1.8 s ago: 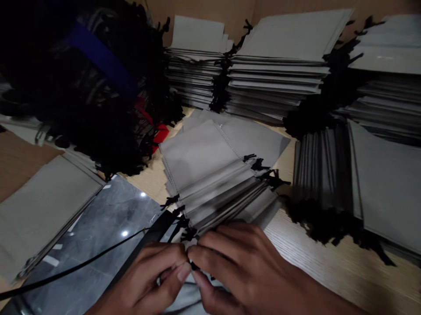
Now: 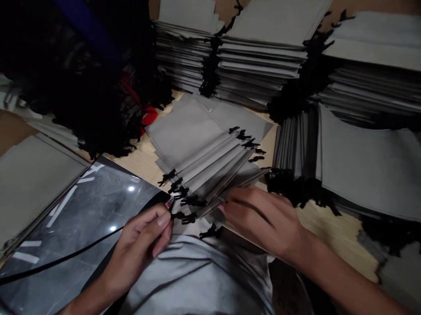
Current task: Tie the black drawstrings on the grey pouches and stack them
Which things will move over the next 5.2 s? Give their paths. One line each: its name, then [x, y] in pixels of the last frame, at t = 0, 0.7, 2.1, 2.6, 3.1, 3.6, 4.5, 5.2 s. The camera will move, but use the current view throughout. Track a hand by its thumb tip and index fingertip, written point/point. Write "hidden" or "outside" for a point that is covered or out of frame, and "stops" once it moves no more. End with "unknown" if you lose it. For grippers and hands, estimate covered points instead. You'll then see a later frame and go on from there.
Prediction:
bunch of grey drawstring pouches: [205, 164] [210, 160] [207, 162] [211, 161] [214, 160] [214, 161] [211, 164] [209, 164]
left hand: [166, 212]/[165, 239] [187, 220]/[192, 214] [200, 231]/[197, 227] [192, 229]/[179, 229] [195, 229]/[184, 230] [192, 230]/[183, 239] [202, 224]/[179, 229] [189, 232]/[192, 222]
right hand: [233, 207]/[222, 210] [214, 220]/[203, 214] [220, 236]/[213, 234] [221, 237]/[220, 235] [219, 236]/[217, 246] [213, 238]/[215, 247] [212, 240]/[221, 257] [205, 231]/[195, 222]

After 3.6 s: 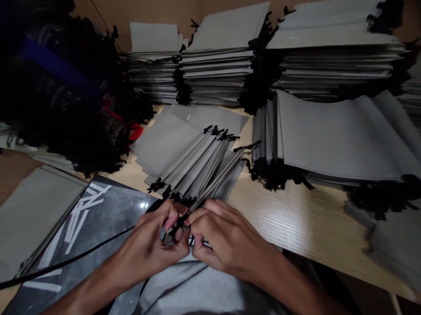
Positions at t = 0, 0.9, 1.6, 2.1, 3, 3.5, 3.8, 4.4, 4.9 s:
bunch of grey drawstring pouches: [191, 163] [186, 166] [186, 166] [182, 162] [183, 160] [184, 159] [183, 159] [185, 164] [186, 166]
left hand: [180, 228]/[167, 236] [184, 220]/[165, 228] [177, 231]/[178, 221] [167, 227]/[167, 219] [160, 222]/[160, 218] [153, 223]/[148, 233] [157, 228]/[156, 220] [164, 227]/[160, 239] [161, 234]/[159, 238]
right hand: [198, 232]/[196, 240] [193, 233]/[196, 245] [187, 226]/[177, 219] [176, 216]/[177, 217] [170, 217]/[172, 217] [172, 213]/[174, 215] [172, 211]/[175, 214] [168, 221]/[175, 221] [171, 217]/[171, 221]

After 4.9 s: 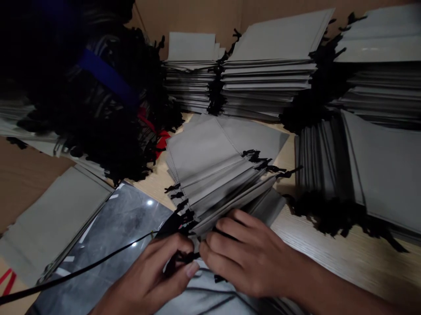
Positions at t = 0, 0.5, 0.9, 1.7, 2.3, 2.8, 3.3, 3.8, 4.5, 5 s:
bunch of grey drawstring pouches: [218, 184] [217, 184] [217, 182] [219, 181] [224, 170] [223, 180] [220, 181] [225, 181] [227, 182] [224, 184]
left hand: [188, 263]/[185, 267] [183, 258]/[172, 280] [187, 267]/[190, 251] [199, 252]/[187, 264] [198, 235]/[199, 248] [191, 257]/[188, 273] [211, 272]/[225, 256] [230, 273]/[233, 251] [236, 266]/[231, 252] [234, 276]/[235, 265]
right hand: [206, 252]/[203, 253] [203, 252]/[205, 253] [206, 246]/[210, 251] [207, 264]/[214, 269] [213, 235]/[214, 242] [272, 276]/[256, 265] [252, 292]/[239, 271] [252, 287]/[244, 276] [252, 285]/[246, 277] [254, 295]/[244, 284]

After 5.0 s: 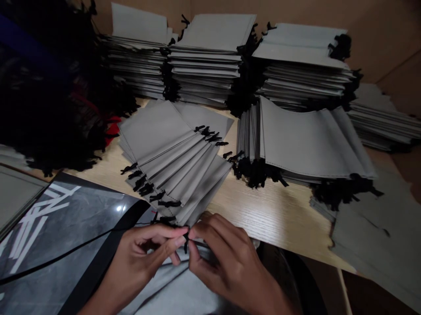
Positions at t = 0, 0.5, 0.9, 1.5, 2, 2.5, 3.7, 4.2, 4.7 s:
left hand: [183, 236]/[187, 229] [173, 252]/[178, 244] [180, 247]/[178, 253] [174, 250]/[173, 257] [174, 248]/[177, 250] [173, 244]/[179, 237] [158, 242]/[158, 235] [156, 247]/[156, 232] [163, 240]/[170, 231]
right hand: [196, 243]/[188, 237] [199, 249]/[193, 245] [199, 245]/[192, 242] [193, 251]/[192, 246] [195, 248]/[187, 241] [193, 245]/[186, 240] [179, 234]/[172, 232] [176, 234]/[174, 237] [180, 231]/[177, 235]

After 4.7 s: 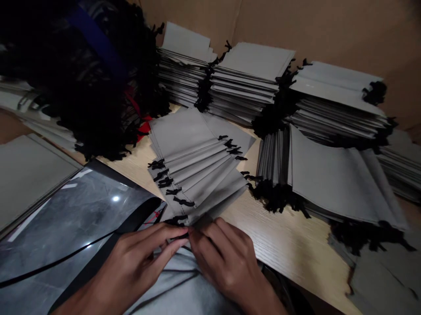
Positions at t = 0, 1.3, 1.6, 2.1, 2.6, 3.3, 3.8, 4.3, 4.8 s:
left hand: [179, 242]/[189, 235] [172, 240]/[157, 260] [168, 235]/[149, 260] [171, 251]/[177, 228] [171, 242]/[174, 249] [171, 240]/[179, 236] [165, 232]/[163, 242] [170, 227]/[162, 239] [166, 202]/[167, 193]
right hand: [197, 237]/[193, 241] [186, 235]/[190, 242] [183, 236]/[189, 245] [191, 230]/[190, 236] [184, 241]/[193, 250] [186, 232]/[189, 239] [175, 239]/[185, 246] [181, 233]/[193, 244] [178, 245]/[183, 244]

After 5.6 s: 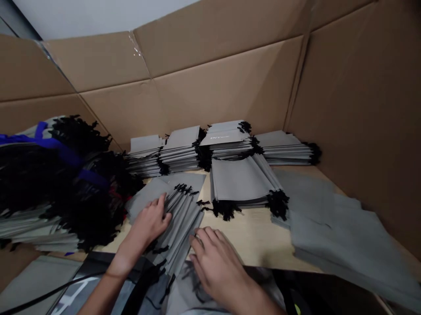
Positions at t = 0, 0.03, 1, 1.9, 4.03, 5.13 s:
bunch of grey drawstring pouches: [170, 219] [170, 218] [174, 214] [176, 217] [162, 224] [185, 211]
right hand: [192, 254]/[190, 246] [192, 254]/[190, 247] [186, 250]/[193, 242] [186, 249]/[190, 240] [180, 227]/[184, 200] [190, 213]/[190, 205]

